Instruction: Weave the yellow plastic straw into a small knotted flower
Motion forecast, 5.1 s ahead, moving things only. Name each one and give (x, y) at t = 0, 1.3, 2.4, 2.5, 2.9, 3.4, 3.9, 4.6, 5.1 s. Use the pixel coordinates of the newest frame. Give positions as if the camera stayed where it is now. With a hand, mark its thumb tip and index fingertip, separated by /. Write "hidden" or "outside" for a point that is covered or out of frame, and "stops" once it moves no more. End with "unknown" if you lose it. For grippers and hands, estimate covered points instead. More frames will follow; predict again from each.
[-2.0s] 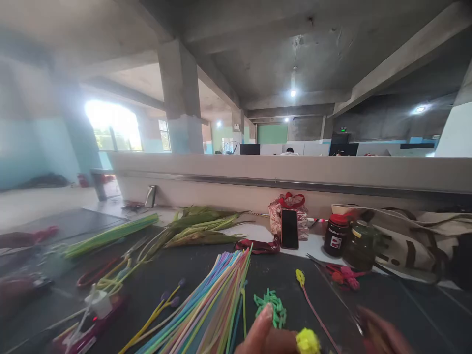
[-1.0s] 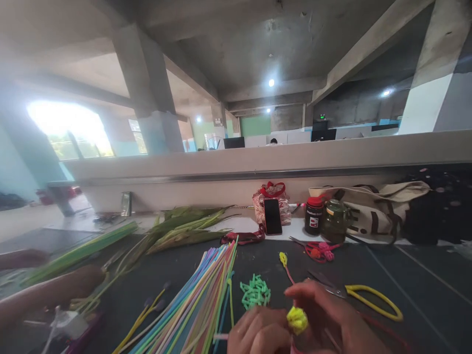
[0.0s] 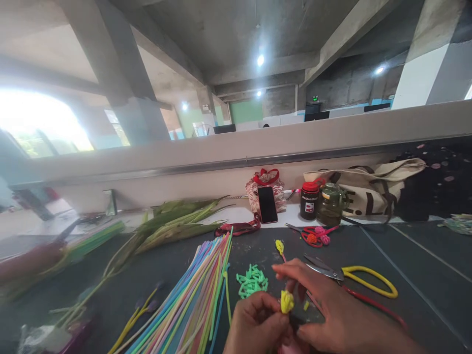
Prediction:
yellow woven straw flower on a pink stem: (287, 302) (295, 309) (289, 299) (285, 297) (292, 305) (293, 303) (292, 303) (291, 302) (285, 299)
left hand: (290, 317)/(280, 321) (283, 322)/(285, 330) (285, 310)/(281, 308) (283, 309)/(280, 311) (286, 314)/(286, 321) (286, 310)/(287, 318) (288, 312)/(288, 320) (289, 307)/(289, 315) (277, 301)/(284, 335)
right hand: (309, 330)/(275, 279) (294, 320)/(289, 313) (287, 324)/(278, 292) (288, 322)/(278, 289) (291, 321)/(282, 299) (289, 323)/(282, 301) (290, 312)/(291, 315) (290, 300)/(289, 308) (290, 297)/(280, 296)

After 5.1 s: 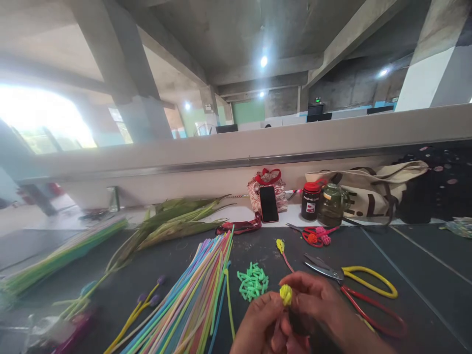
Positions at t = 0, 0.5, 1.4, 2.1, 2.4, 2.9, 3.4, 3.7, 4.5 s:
yellow woven straw flower on a pink stem: (285, 295) (289, 296) (293, 303) (297, 316) (295, 314) (292, 311) (302, 312) stops
left hand: (278, 296)/(284, 329) (282, 300)/(288, 326) (287, 309)/(289, 320) (291, 322)/(291, 325) (291, 323)/(288, 323) (288, 318)/(291, 324) (302, 322)/(296, 326) (304, 326)/(295, 331) (303, 329)/(294, 321)
right hand: (291, 293)/(280, 291) (287, 303)/(286, 302) (288, 319)/(284, 309) (295, 323)/(294, 324) (292, 339)/(284, 305) (305, 326)/(288, 296) (303, 323)/(299, 318) (298, 329)/(294, 312) (305, 320)/(296, 318)

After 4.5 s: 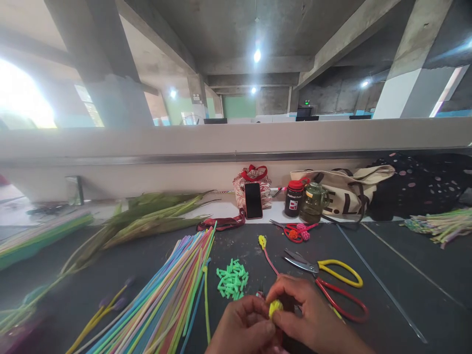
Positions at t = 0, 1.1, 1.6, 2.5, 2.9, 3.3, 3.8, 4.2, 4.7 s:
yellow woven straw flower on a pink stem: (276, 310) (275, 320) (276, 320) (271, 323) (275, 325) (276, 325) (272, 320) stops
left hand: (278, 325)/(270, 317) (272, 328)/(274, 317) (275, 333)/(277, 317) (268, 332)/(270, 326) (273, 327)/(279, 332) (275, 327)/(280, 334) (269, 328)/(271, 325) (273, 336)/(267, 320) (276, 334)/(269, 326)
right hand: (280, 316)/(272, 314) (281, 314)/(280, 319) (285, 312)/(287, 323) (283, 319)/(272, 313) (281, 323)/(276, 329) (286, 318)/(282, 326) (288, 310)/(273, 302) (280, 327)/(278, 325) (281, 315)/(283, 328)

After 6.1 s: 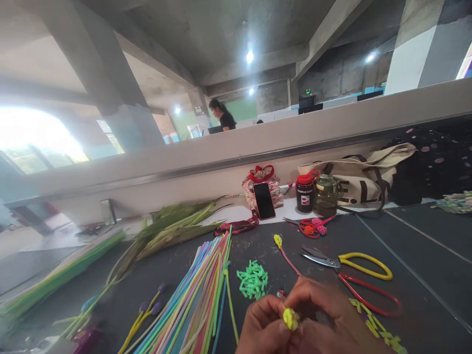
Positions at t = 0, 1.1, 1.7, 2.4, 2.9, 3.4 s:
left hand: (286, 327)/(286, 321) (285, 323)/(301, 335) (287, 319)/(290, 316) (288, 314)/(289, 321) (289, 313)/(291, 325) (289, 315)/(288, 320)
right hand: (295, 323)/(290, 325) (297, 338)/(282, 316) (294, 328)/(282, 314) (294, 317)/(287, 316) (294, 314)/(291, 322) (296, 318)/(283, 306)

